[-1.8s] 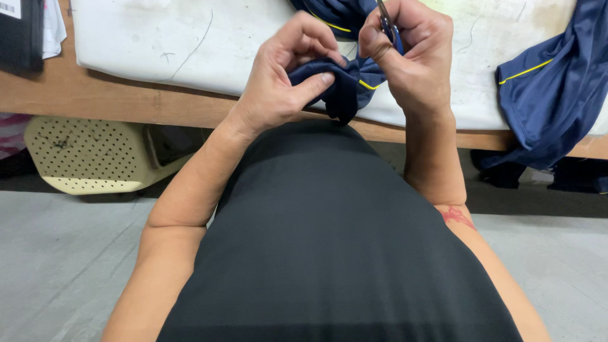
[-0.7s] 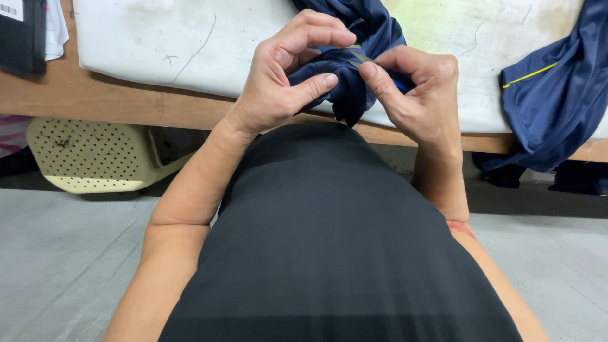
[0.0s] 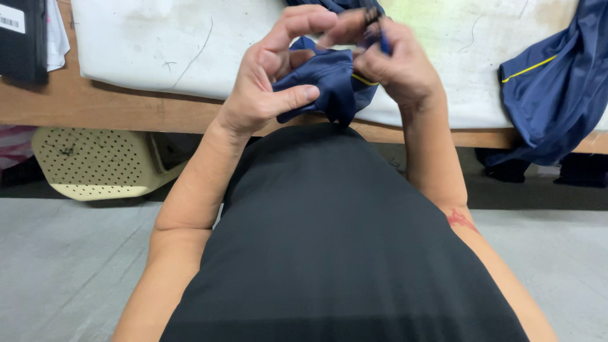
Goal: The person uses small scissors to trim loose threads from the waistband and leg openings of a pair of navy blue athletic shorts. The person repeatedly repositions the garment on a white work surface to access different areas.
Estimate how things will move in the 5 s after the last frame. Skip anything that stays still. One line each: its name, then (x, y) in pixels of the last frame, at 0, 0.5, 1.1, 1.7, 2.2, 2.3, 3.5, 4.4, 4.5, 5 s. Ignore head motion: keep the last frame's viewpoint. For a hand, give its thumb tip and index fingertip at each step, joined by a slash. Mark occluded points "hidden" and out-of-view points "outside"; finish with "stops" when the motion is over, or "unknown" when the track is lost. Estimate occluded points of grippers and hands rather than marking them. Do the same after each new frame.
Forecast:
navy athletic pants with yellow piping: (337, 68) (335, 77) (319, 59) (334, 61) (320, 61) (319, 60) (318, 57) (331, 35) (332, 35) (313, 26)
small blue-handled thread snips: (377, 25) (358, 21) (399, 35) (383, 33) (362, 41) (377, 43) (361, 37) (332, 80) (317, 72) (320, 67)
left hand: (316, 96)/(323, 34) (323, 69)/(316, 57) (239, 41)/(241, 58) (312, 88)/(318, 63) (301, 79)/(313, 58) (301, 77)/(311, 50) (288, 101)/(288, 68) (293, 109)/(298, 32) (294, 105)/(297, 38) (295, 96)/(295, 42)
right hand: (369, 49)/(351, 40) (335, 50)/(335, 48) (378, 64)/(368, 33) (354, 51)/(355, 40) (332, 58)/(344, 66) (340, 61)/(350, 69) (347, 48)/(343, 57) (309, 87)/(322, 70) (302, 67)/(310, 66) (293, 60)/(304, 60)

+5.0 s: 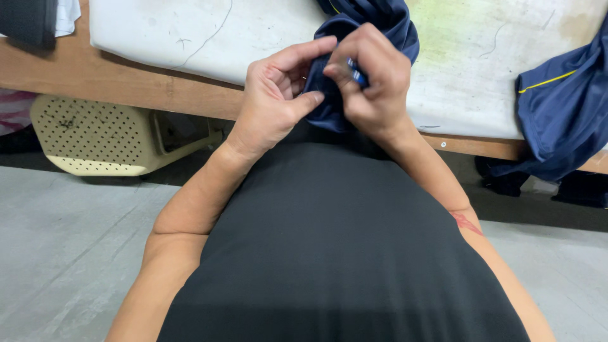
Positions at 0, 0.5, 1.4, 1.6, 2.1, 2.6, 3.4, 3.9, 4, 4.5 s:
navy athletic pants with yellow piping: (353, 28) (365, 23) (363, 45) (360, 45) (363, 25) (349, 50) (358, 31) (369, 26) (356, 32) (377, 39)
small blue-handled thread snips: (354, 70) (336, 56) (343, 72) (346, 61) (351, 69) (441, 20) (355, 45) (342, 53) (362, 45) (357, 80)
left hand: (323, 96)/(332, 42) (322, 68)/(313, 68) (321, 67)/(313, 68) (314, 63)/(306, 60) (311, 60)/(306, 58) (310, 78)/(315, 41) (320, 90)/(323, 34) (324, 81)/(326, 31) (328, 82)/(326, 31) (325, 74)/(347, 50)
right hand: (327, 60)/(339, 62) (318, 57)/(329, 56) (335, 73)/(355, 82) (349, 59)/(366, 79) (319, 74)/(335, 56) (397, 21)/(399, 29) (339, 59)/(340, 66) (329, 53)/(337, 60) (347, 50)/(351, 63) (340, 77)/(350, 83)

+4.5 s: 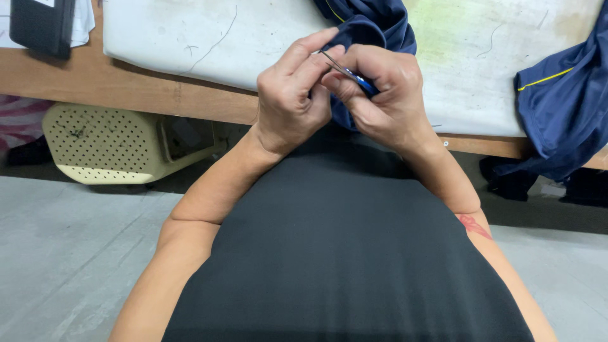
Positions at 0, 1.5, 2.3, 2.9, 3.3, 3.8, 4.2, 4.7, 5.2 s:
navy athletic pants with yellow piping: (369, 33) (366, 43) (348, 53) (342, 56) (357, 45) (347, 51) (354, 53) (360, 38) (360, 48)
small blue-handled thread snips: (351, 75) (343, 66) (364, 34) (391, 25) (347, 70) (378, 63) (402, 12) (352, 56) (365, 50)
left hand: (319, 72)/(339, 46) (316, 54)/(312, 58) (284, 29)/(284, 32) (310, 68)/(318, 35) (313, 76)/(321, 40) (314, 76)/(322, 43) (314, 82)/(321, 38) (318, 81)/(325, 40) (320, 78)/(324, 31)
right hand: (333, 73)/(344, 79) (340, 70)/(355, 77) (364, 41)/(362, 50) (361, 28)/(364, 46) (334, 73)/(355, 72) (341, 64)/(361, 51) (391, 15)/(373, 41) (354, 55)/(355, 70) (367, 51)/(369, 65)

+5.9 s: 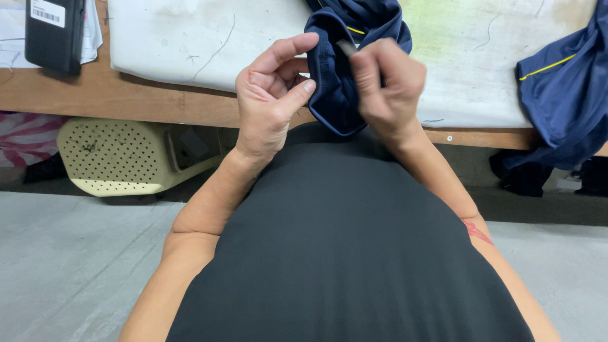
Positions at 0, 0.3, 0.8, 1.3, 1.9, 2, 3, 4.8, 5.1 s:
navy athletic pants with yellow piping: (350, 46) (341, 51) (342, 57) (351, 59) (361, 57) (364, 61) (374, 54) outside outside
small blue-handled thread snips: (353, 53) (363, 57) (391, 26) (405, 35) (379, 98) (515, 60) (455, 35) (425, 3) outside
left hand: (313, 81)/(313, 41) (302, 76)/(301, 24) (224, 23)/outside (321, 74)/(303, 18) (333, 72)/(325, 23) (329, 65)/(329, 24) (272, 47)/(281, 31) outside (308, 3)/outside
right hand: (355, 51)/(362, 64) (342, 60)/(351, 49) (378, 28)/(363, 32) (383, 43)/(375, 43) (351, 88)/(362, 85) (468, 68)/(463, 74) (434, 39)/(443, 53) outside outside

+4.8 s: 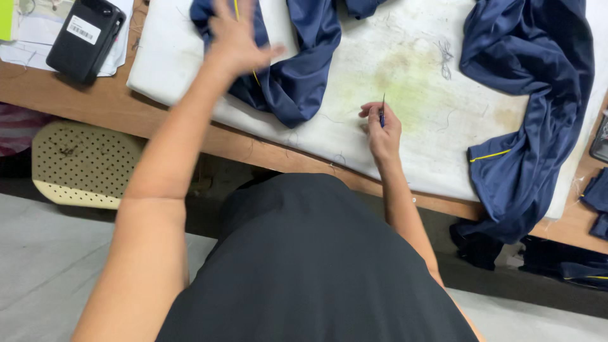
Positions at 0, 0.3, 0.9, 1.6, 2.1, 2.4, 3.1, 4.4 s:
navy athletic pants with yellow piping: (295, 52) (313, 28) outside (318, 36) (326, 51) (320, 57) (310, 66) (318, 76)
small blue-handled thread snips: (382, 113) (383, 26) outside (382, 83) (404, 90) (433, 75) hidden (398, 100)
left hand: (282, 51)/outside (295, 100)/(293, 92) outside (299, 16)/outside (287, 37)/(277, 30) (277, 33)/(285, 37) (273, 45)/(268, 50) (285, 75)/(291, 59)
right hand: (369, 106)/(363, 105) (383, 29)/(377, 2) outside (389, 88)/(371, 74) (390, 75)/(390, 76) (417, 73)/(415, 87) unknown

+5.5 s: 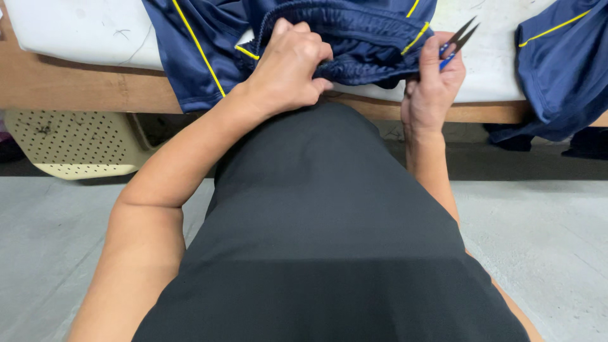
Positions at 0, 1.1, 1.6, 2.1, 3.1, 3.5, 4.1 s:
navy athletic pants with yellow piping: (304, 28) (284, 28) (284, 25) (297, 39) (273, 27) (258, 29) (233, 22)
small blue-handled thread snips: (454, 46) (461, 33) (474, 26) (443, 28) (435, 44) (367, 12) (366, 23)
left hand: (328, 89)/(325, 63) outside (347, 69)/(346, 60) (351, 32)/(351, 24) (297, 76)/(295, 16) (273, 80)/(262, 39) (314, 43)/(318, 38)
right hand: (437, 39)/(429, 44) (426, 20)/(423, 11) (428, 23)/(427, 22) (423, 35)/(405, 48) (381, 41)/(394, 14) (330, 27)/(339, 33) (334, 42)/(340, 50)

